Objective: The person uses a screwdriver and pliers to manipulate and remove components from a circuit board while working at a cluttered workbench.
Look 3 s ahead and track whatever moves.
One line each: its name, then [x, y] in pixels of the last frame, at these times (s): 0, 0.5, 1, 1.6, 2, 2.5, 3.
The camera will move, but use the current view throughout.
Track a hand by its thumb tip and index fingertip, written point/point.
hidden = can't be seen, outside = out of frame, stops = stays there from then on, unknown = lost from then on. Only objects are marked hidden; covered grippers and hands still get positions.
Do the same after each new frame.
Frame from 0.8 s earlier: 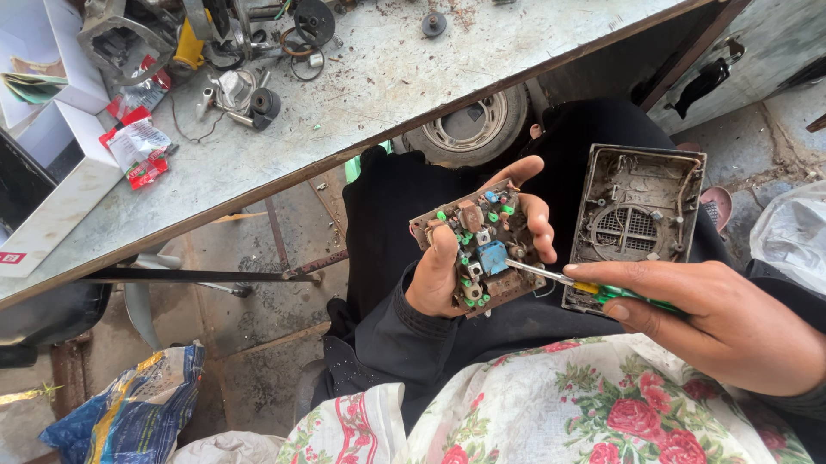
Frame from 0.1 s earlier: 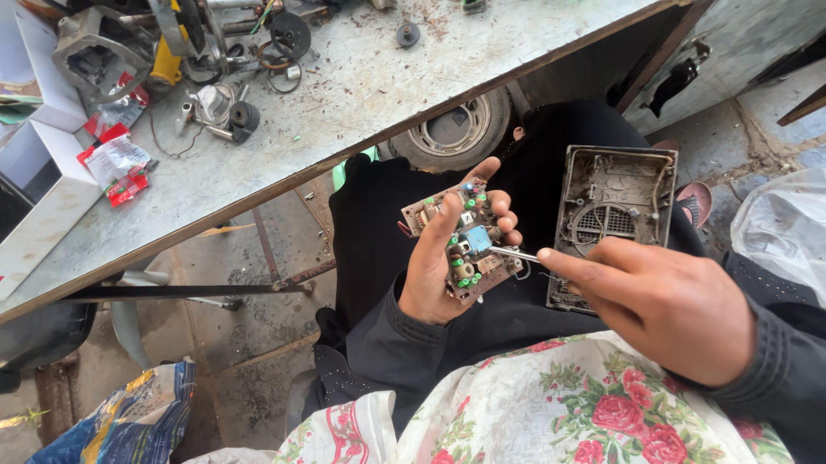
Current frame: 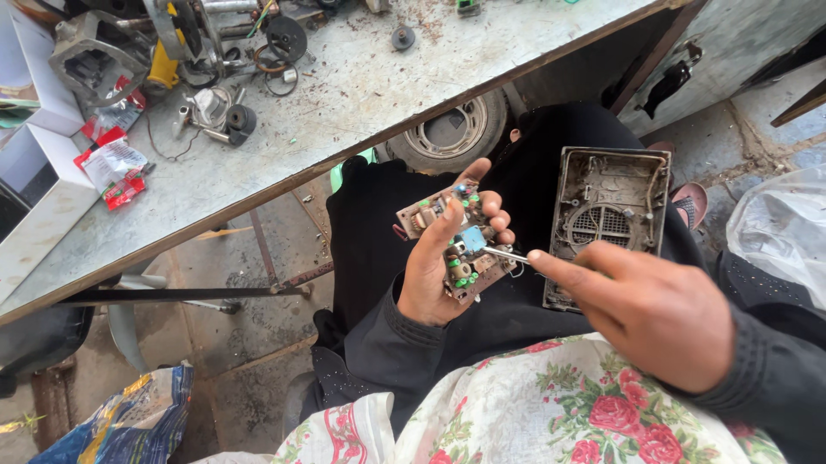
brown circuit board: [460, 240] [467, 249] [458, 250] [433, 260] [427, 258] [432, 254] [441, 250]
green-handled screwdriver: [552, 267] [528, 270] [549, 275] [519, 277] [515, 277] [521, 270] [550, 276]
left hand: [448, 201]/[486, 164] [435, 198]/[492, 172] [438, 215]/[478, 163] [432, 255]/[412, 178] [419, 254]/[405, 182] [420, 237]/[416, 171] [431, 230]/[458, 164]
right hand: [580, 300]/[530, 251] [557, 310]/[503, 249] [591, 321]/[527, 259] [535, 312]/[494, 258] [532, 311]/[491, 260] [546, 305]/[499, 258] [584, 317]/[523, 269]

